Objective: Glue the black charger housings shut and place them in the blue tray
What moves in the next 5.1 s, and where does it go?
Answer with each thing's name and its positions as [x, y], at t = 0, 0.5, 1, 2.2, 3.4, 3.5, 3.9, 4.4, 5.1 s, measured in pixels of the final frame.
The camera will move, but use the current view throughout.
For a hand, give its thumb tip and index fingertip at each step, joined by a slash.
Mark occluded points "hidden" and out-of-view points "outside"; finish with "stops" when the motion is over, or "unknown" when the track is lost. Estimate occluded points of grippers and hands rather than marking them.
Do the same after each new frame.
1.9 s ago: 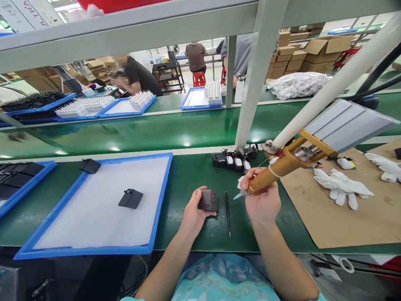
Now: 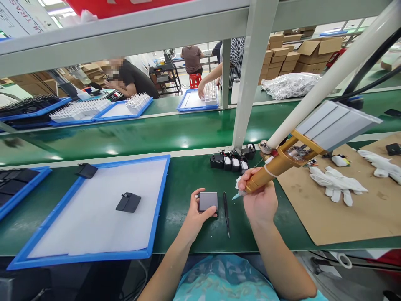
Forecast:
gold glue dispenser: [283, 160] [284, 160] [284, 161] [283, 161] [284, 161] [284, 161] [284, 161] [285, 159] [277, 168]
black charger housing: [208, 202] [209, 203] [210, 205] [210, 205] [197, 206] [196, 207] [200, 204] [186, 210] [129, 201]
black charger housing: [128, 202] [128, 202] [128, 202] [128, 202] [128, 202] [128, 202] [128, 202] [128, 202] [139, 202]
left hand: [215, 204]/[204, 190] [215, 206]/[205, 190] [202, 194]/[207, 193] [198, 192]/[207, 193] [199, 210]/[203, 198] [204, 211]/[205, 198] [201, 207]/[203, 195] [179, 201]/[189, 189] [145, 202]/[143, 197]

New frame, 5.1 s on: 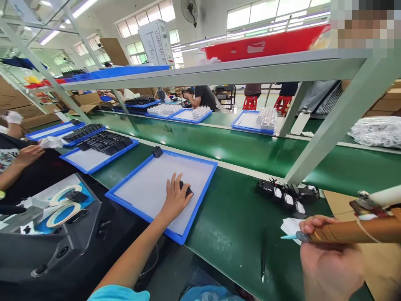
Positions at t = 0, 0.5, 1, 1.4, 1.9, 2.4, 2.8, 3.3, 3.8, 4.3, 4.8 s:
gold glue dispenser: [370, 230] [345, 233] [356, 236] [393, 229] [374, 219] [377, 223] [375, 224] [364, 217] [345, 207] [354, 208] [351, 209]
black charger housing: [180, 186] [161, 153] [159, 150] [162, 153] stops
black charger housing: [187, 191] [167, 156] stops
black charger housing: [265, 187] [265, 187] [265, 187] [265, 187] [256, 188] [245, 202] [239, 218] [240, 221] [240, 225] [239, 224] [249, 226]
left hand: [190, 193]/[189, 188] [170, 161]/[169, 154] [166, 156]/[164, 145] [208, 153]/[205, 143] [248, 189]/[262, 188] [244, 213]/[250, 188] [242, 226]/[242, 206] [243, 226]/[239, 210] [243, 232]/[242, 217] [242, 231]/[241, 216] [251, 235]/[251, 217]
right hand: [337, 227]/[330, 222] [341, 233]/[368, 239] [356, 233]/[348, 228] [341, 226]/[326, 220] [343, 224]/[325, 218] [345, 224]/[327, 221] [342, 226]/[327, 223] [351, 226]/[316, 209] [334, 224]/[296, 201] [331, 224]/[299, 196] [322, 224]/[291, 206]

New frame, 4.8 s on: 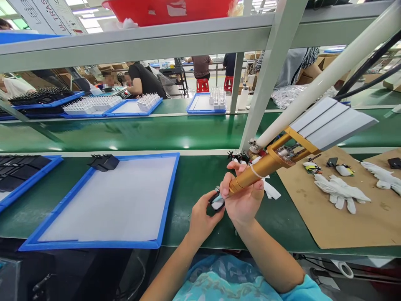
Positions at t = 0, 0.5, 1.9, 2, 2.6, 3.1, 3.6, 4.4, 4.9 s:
gold glue dispenser: [274, 160] [278, 159] [291, 165] [290, 164] [289, 162] [288, 162] [285, 164] [289, 164] [291, 163]
black charger housing: [217, 201] [208, 201] [213, 202] [213, 202] [209, 203] [161, 184] [145, 178] stops
black charger housing: hidden hidden hidden hidden [241, 128] [241, 128] [241, 128] [235, 171] [231, 190]
left hand: [221, 208]/[217, 193] [210, 207]/[210, 195] [214, 202]/[214, 197] [214, 201]/[213, 196] [203, 187]/[209, 189] [163, 180]/[161, 175] [188, 149]/[184, 140] [208, 192]/[211, 182] [214, 198]/[215, 191]
right hand: [260, 178]/[239, 172] [273, 176]/[249, 165] [284, 179]/[265, 171] [284, 179]/[265, 169] [285, 177]/[267, 167] [283, 176]/[267, 165] [284, 178]/[267, 166] stops

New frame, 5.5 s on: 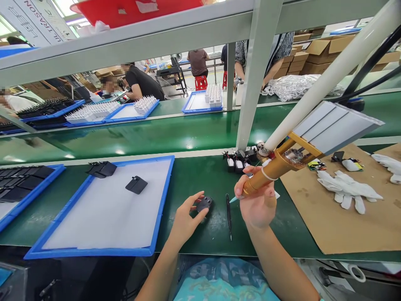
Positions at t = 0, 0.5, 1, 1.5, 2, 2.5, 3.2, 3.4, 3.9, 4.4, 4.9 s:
gold glue dispenser: [279, 164] [277, 165] [260, 166] [263, 165] [256, 167] [258, 166] [271, 165] [271, 165] [275, 165] [278, 164] [280, 164]
black charger housing: [204, 205] [202, 208] [198, 215] [193, 217] [196, 217] [195, 214] [197, 209] [202, 207] [212, 204] [212, 203] [207, 198]
left hand: [205, 208]/[203, 193] [209, 213]/[203, 196] [208, 215]/[207, 201] [208, 216]/[207, 202] [215, 214]/[213, 199] [211, 213]/[209, 199] [209, 208]/[211, 197] [209, 207]/[212, 200] [216, 210]/[216, 199] [215, 207]/[214, 200] [199, 192]/[205, 191]
right hand: [269, 185]/[256, 172] [266, 185]/[256, 171] [245, 185]/[233, 168] [247, 186]/[236, 169] [239, 191]/[227, 175] [255, 190]/[233, 175] [264, 184]/[247, 170] [265, 184]/[247, 170] [266, 183]/[250, 172] [271, 184]/[254, 171] [270, 182]/[256, 171]

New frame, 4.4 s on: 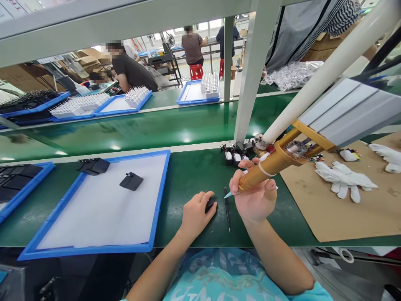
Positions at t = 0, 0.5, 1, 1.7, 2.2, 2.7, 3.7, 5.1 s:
gold glue dispenser: [280, 157] [282, 157] [282, 158] [281, 156] [284, 157] [283, 159] [275, 166] hidden
black charger housing: [131, 181] [131, 181] [131, 181] [131, 181] [131, 181] [142, 183] [128, 182] [109, 165]
black charger housing: [210, 203] [204, 198] [203, 192] [173, 213] [185, 211] [125, 182] [108, 187] [100, 167]
left hand: [213, 201]/[212, 195] [197, 187]/[203, 186] [199, 190]/[197, 181] [175, 202]/[184, 189] [181, 215]/[184, 195] [147, 186]/[143, 178] [108, 178]/[120, 175] [95, 167]/[80, 166]

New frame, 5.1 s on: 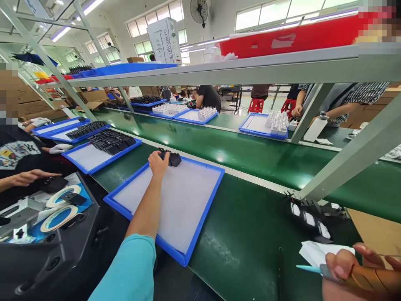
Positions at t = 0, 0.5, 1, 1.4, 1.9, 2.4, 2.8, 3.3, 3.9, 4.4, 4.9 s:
black charger housing: [295, 211] [295, 211] [295, 211] [295, 211] [287, 204] [249, 247] [248, 247] [252, 251] [258, 258] [264, 257] [269, 261]
left hand: [167, 156]/[160, 151] [165, 163]/[163, 161] [172, 164]/[172, 164] [257, 200]/[257, 177] [293, 218]/[282, 184] [243, 271]/[254, 218] [253, 264]/[252, 234] [259, 261]/[255, 241] [263, 269]/[260, 252] [271, 265]/[266, 249] [279, 271]/[276, 254]

